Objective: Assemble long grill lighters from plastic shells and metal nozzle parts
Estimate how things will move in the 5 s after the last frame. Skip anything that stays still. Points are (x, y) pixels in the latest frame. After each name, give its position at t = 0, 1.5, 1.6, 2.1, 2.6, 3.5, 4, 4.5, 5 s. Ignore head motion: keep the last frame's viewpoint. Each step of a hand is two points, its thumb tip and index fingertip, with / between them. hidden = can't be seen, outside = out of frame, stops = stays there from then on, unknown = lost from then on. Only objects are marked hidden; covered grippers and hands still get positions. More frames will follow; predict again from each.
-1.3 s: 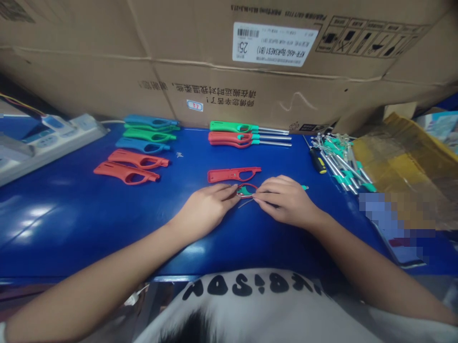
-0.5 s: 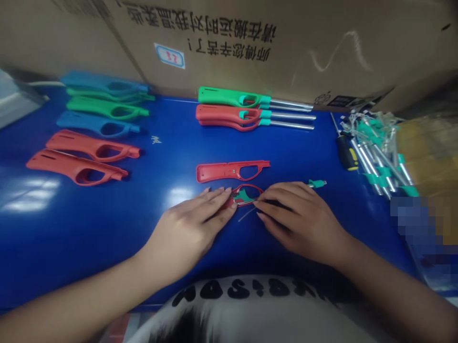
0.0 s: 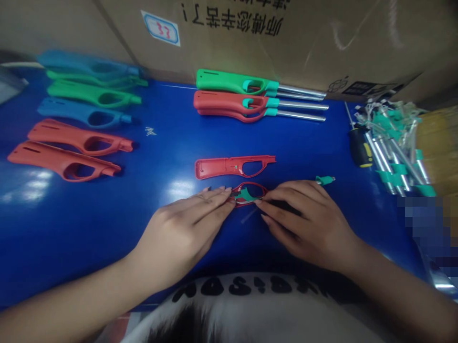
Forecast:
left hand: (222, 219)/(237, 206) (224, 217)/(239, 204) (224, 217)/(239, 205) (214, 226)/(239, 205) (220, 229)/(244, 205) (209, 212)/(222, 199) (208, 208)/(229, 199) (208, 209)/(231, 202) (217, 209)/(235, 200)
right hand: (267, 215)/(256, 206) (266, 219)/(255, 210) (267, 218)/(257, 209) (260, 224)/(242, 203) (262, 221)/(240, 199) (390, 145)/(390, 148) (396, 138)/(418, 118) (427, 141)/(426, 137) (434, 119)/(429, 115)

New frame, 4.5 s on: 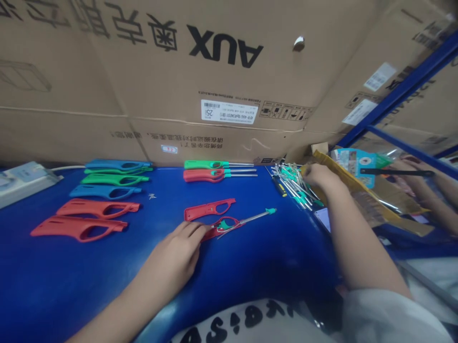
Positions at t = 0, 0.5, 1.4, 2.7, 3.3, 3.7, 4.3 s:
red lighter shell with green trigger and metal nozzle: (225, 225) (227, 223) (225, 224) (225, 231) stops
small clear lighter gas tank: hidden (300, 164) (205, 229) (205, 223) (206, 224) (210, 232) (211, 234)
left hand: (197, 240)/(212, 233) (203, 237)/(215, 230) (217, 232)/(214, 224) (210, 219)/(213, 211) (212, 222)/(217, 214) (221, 231)/(218, 224) (223, 231)/(219, 230)
right hand: (305, 179)/(305, 177) (296, 170)/(296, 169) (229, 241)/(224, 234) (228, 225)/(226, 227) (228, 227)/(224, 231) stops

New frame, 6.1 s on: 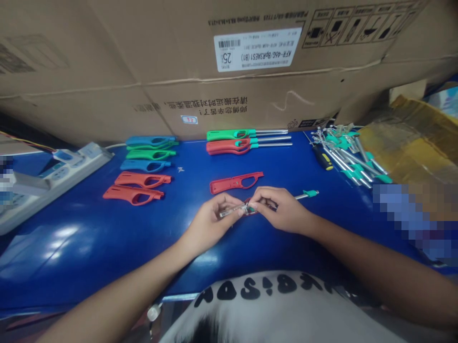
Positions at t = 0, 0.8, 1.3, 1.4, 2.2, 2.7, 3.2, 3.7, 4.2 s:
right hand: (253, 204)/(253, 209) (252, 206)/(254, 211) (253, 200)/(254, 205) (253, 200)/(254, 204) (253, 201)/(254, 206) (253, 201)/(252, 204) (253, 202)/(252, 207) (252, 202)/(251, 206) (256, 194)/(253, 198)

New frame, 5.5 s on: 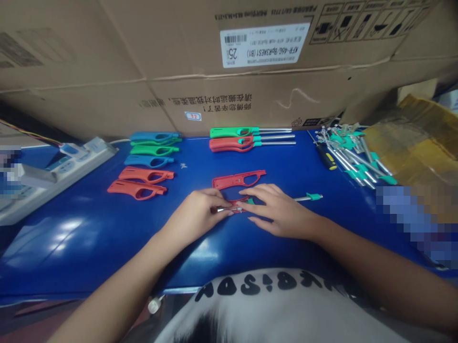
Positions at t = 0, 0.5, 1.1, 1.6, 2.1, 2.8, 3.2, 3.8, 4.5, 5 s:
right hand: (252, 219)/(239, 208) (255, 220)/(239, 204) (258, 220)/(240, 207) (256, 220)/(240, 206) (255, 215)/(242, 210) (258, 209)/(250, 194) (256, 208)/(249, 193) (256, 216)/(245, 209) (255, 215)/(244, 206) (255, 207)/(246, 195)

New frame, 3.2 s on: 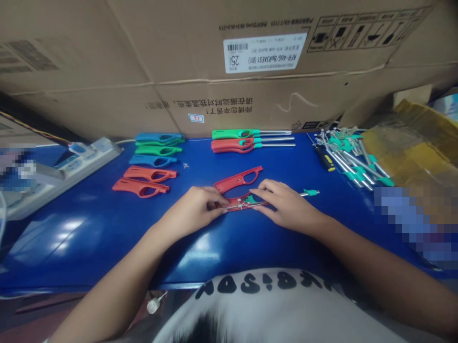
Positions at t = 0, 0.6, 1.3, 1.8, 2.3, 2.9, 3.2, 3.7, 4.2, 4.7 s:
left hand: (227, 209)/(235, 205) (227, 207)/(232, 206) (227, 208)/(234, 206) (229, 209)/(235, 204) (229, 209)/(236, 208) (229, 209)/(235, 207) (229, 209)/(235, 207) (232, 210)/(235, 204) (225, 193)/(231, 182) (222, 189)/(227, 180)
right hand: (255, 207)/(248, 193) (255, 214)/(244, 207) (254, 213)/(243, 205) (254, 206)/(246, 194) (255, 206)/(254, 205) (258, 204)/(258, 205) (262, 203)/(256, 204) (262, 205)/(257, 202) (268, 201)/(267, 203) (268, 200)/(263, 200)

